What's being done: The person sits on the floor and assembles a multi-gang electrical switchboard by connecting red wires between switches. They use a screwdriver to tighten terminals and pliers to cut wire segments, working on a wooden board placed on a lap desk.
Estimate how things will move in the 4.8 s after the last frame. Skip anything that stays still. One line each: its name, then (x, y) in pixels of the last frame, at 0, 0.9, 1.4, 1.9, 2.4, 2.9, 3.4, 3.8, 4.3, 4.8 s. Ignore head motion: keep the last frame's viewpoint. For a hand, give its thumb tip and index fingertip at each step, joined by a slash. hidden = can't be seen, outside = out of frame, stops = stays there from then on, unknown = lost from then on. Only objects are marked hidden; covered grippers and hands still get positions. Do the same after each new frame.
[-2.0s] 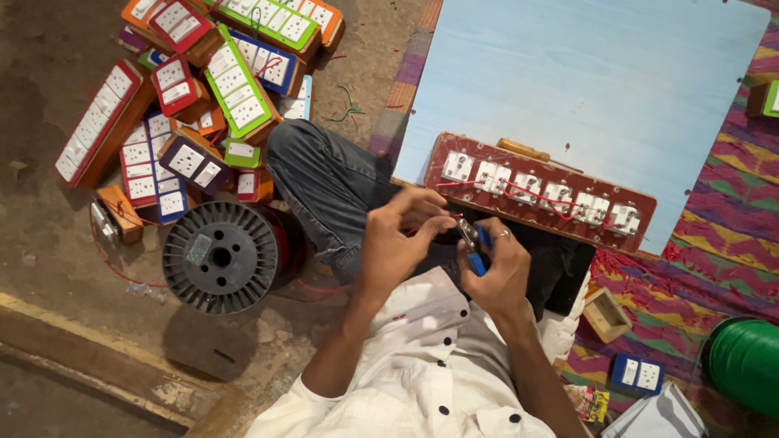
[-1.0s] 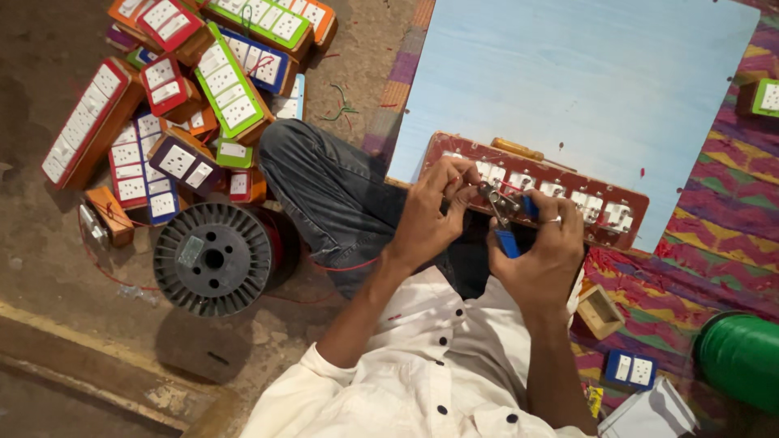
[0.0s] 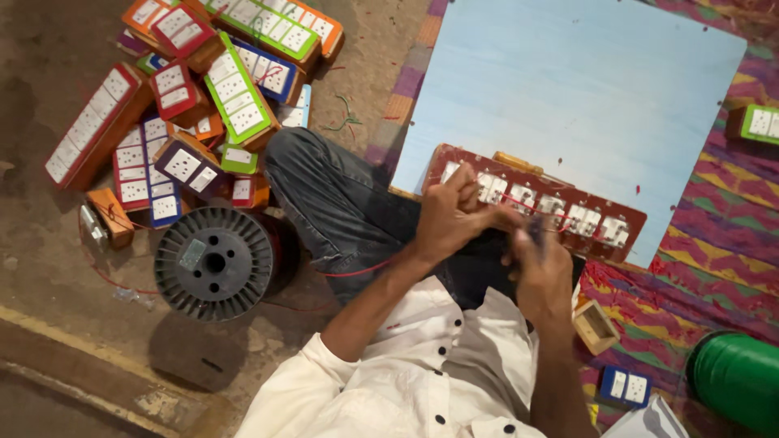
blue-handled wire cutter pliers: (536, 231) (552, 99) stops
yellow-handled screwdriver: (523, 165) (554, 128) (490, 168) (491, 175) (471, 190) (507, 220) (476, 226) (475, 216) (514, 177) (492, 190)
long red wire: (369, 270) (345, 268) (347, 265) (346, 269) (344, 271) (339, 262) (345, 265) (346, 264) (337, 260) (345, 266)
left hand: (514, 214)/(473, 194) (452, 185)/(440, 174) (454, 181)/(420, 186) (450, 181)/(416, 188) (448, 192)/(431, 180) (463, 178)/(426, 177) (437, 167)/(428, 171) (437, 170)/(428, 172) (438, 183)/(447, 173) (450, 185)/(433, 182)
right hand: (518, 232)/(518, 230) (537, 135)/(551, 117) (486, 172)/(488, 154) (475, 170)/(479, 157) (450, 201)/(442, 194) (474, 212)/(488, 202) (461, 195)/(466, 187) (453, 190)/(461, 178) (506, 175)/(539, 145) (463, 182)/(482, 177)

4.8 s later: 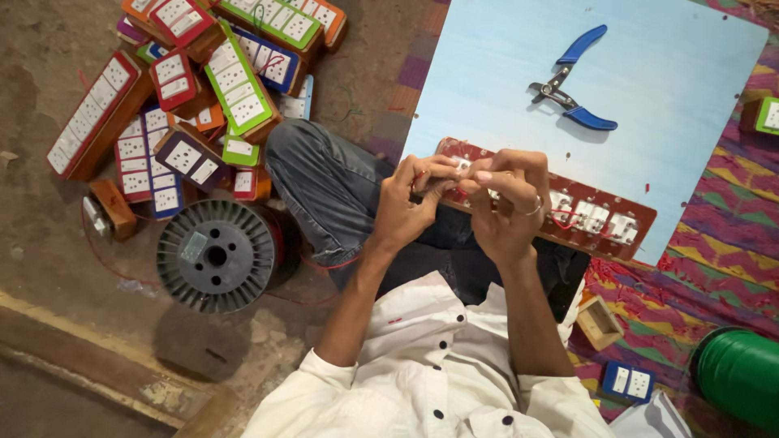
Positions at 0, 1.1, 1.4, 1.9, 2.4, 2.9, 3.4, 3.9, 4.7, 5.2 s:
yellow-handled screwdriver: (493, 185) (496, 201) (578, 207) (694, 258) (683, 248) (686, 263) (683, 264) (699, 262) (670, 268) (615, 166)
long red wire: (344, 263) (345, 268) (361, 258) (480, 267) (485, 264) (479, 281) (479, 284) (481, 261) (472, 244) (469, 255)
left hand: (451, 180)/(433, 177) (436, 181)/(436, 181) (456, 175)/(453, 180) (646, 249)/(637, 236) (637, 242)/(634, 227) (597, 260)/(627, 237) (597, 263)/(623, 243) (613, 251)/(643, 227) (621, 251)/(640, 230) (648, 243)/(648, 232)
right hand: (463, 178)/(482, 173) (454, 191)/(475, 176) (596, 210)/(620, 198) (724, 264)/(749, 257) (714, 270)/(708, 257) (696, 278)/(709, 276) (717, 283)/(710, 278) (715, 277)/(736, 268) (690, 278)/(712, 281) (652, 167)/(683, 152)

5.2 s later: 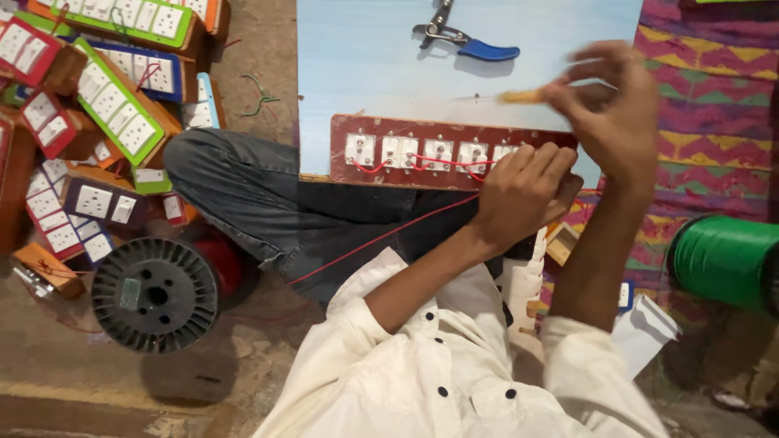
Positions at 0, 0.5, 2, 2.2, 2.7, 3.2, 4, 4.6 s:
blue-handled wire cutter pliers: (450, 33) hidden (489, 243) (504, 245) (574, 230) (568, 222) (470, 85) (470, 85)
yellow-handled screwdriver: (517, 97) (461, 121) (461, 121) (461, 121) (461, 121) (461, 121) (461, 120) (532, 180)
long red wire: (396, 230) (377, 226) (343, 260) (347, 265) (373, 246) (373, 250) (359, 240) (356, 236)
left hand: (572, 171)/(567, 161) (549, 202)/(550, 177) (470, 236)/(449, 232) (473, 223)/(448, 232) (548, 202)/(553, 184) (560, 221)/(533, 190) (478, 177)/(455, 177) (478, 180)/(465, 163)

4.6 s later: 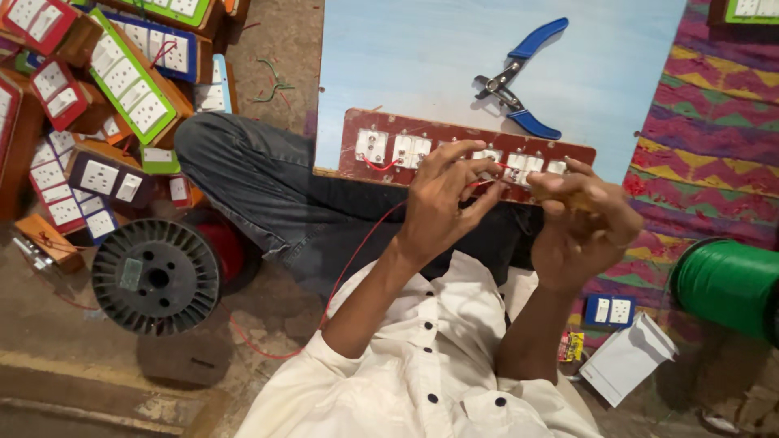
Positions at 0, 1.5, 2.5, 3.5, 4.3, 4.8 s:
yellow-handled screwdriver: (557, 189) (562, 237) (549, 227) (542, 222) stops
long red wire: (371, 231) (361, 245) (369, 253) (373, 233) (374, 244) (371, 242)
left hand: (499, 185)/(488, 166) (478, 207)/(478, 190) (463, 209)/(485, 182) (499, 187)/(499, 172) (475, 197)/(482, 183) (476, 194)/(477, 184)
right hand: (554, 200)/(598, 191) (522, 199)/(543, 198) (518, 192)/(525, 185) (510, 190)/(520, 183) (507, 177)/(518, 172) (507, 178)/(519, 173)

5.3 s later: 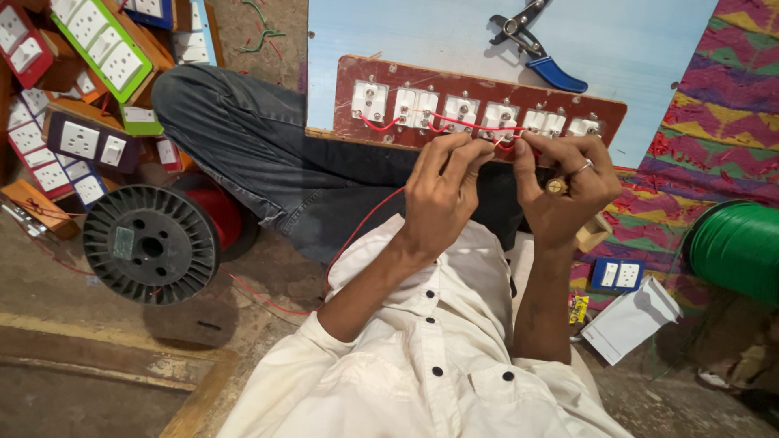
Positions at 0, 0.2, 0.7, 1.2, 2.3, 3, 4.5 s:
yellow-handled screwdriver: (555, 186) (555, 187) (551, 183) (546, 181) (546, 158) (534, 165) hidden
long red wire: (371, 212) (371, 214) (372, 232) (373, 218) (370, 223) (372, 223) (327, 112)
light blue lap desk: (503, 40) (503, 40) (503, 40) (503, 40) (503, 40) (503, 40) (536, 17)
left hand: (486, 155)/(486, 144) (486, 157)/(489, 144) (478, 164)/(501, 129) (486, 155)/(500, 135) (485, 162)/(503, 138) (483, 166)/(502, 136) (266, 64)/(296, 98)
right hand: (521, 138)/(533, 133) (520, 138)/(533, 133) (521, 140)/(529, 132) (509, 155)/(523, 128) (565, 175)/(567, 153) (536, 169)/(553, 150) (688, 86)/(673, 73)

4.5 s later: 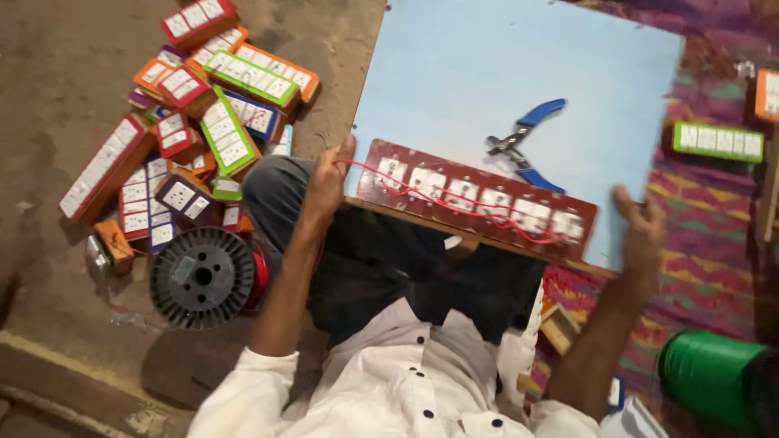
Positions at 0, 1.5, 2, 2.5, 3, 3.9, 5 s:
long red wire: (377, 174) (331, 132) (388, 143) (400, 166) (400, 168) (436, 194) hidden
light blue lap desk: (514, 125) (516, 33) (502, 97) (517, 106) (519, 98) stops
left hand: (348, 137)/(359, 164) (294, 84)/(306, 96) (359, 115)/(373, 129) (374, 138)/(387, 147) (375, 136)/(384, 144) (512, 193)/(519, 173) (532, 187)/(530, 177)

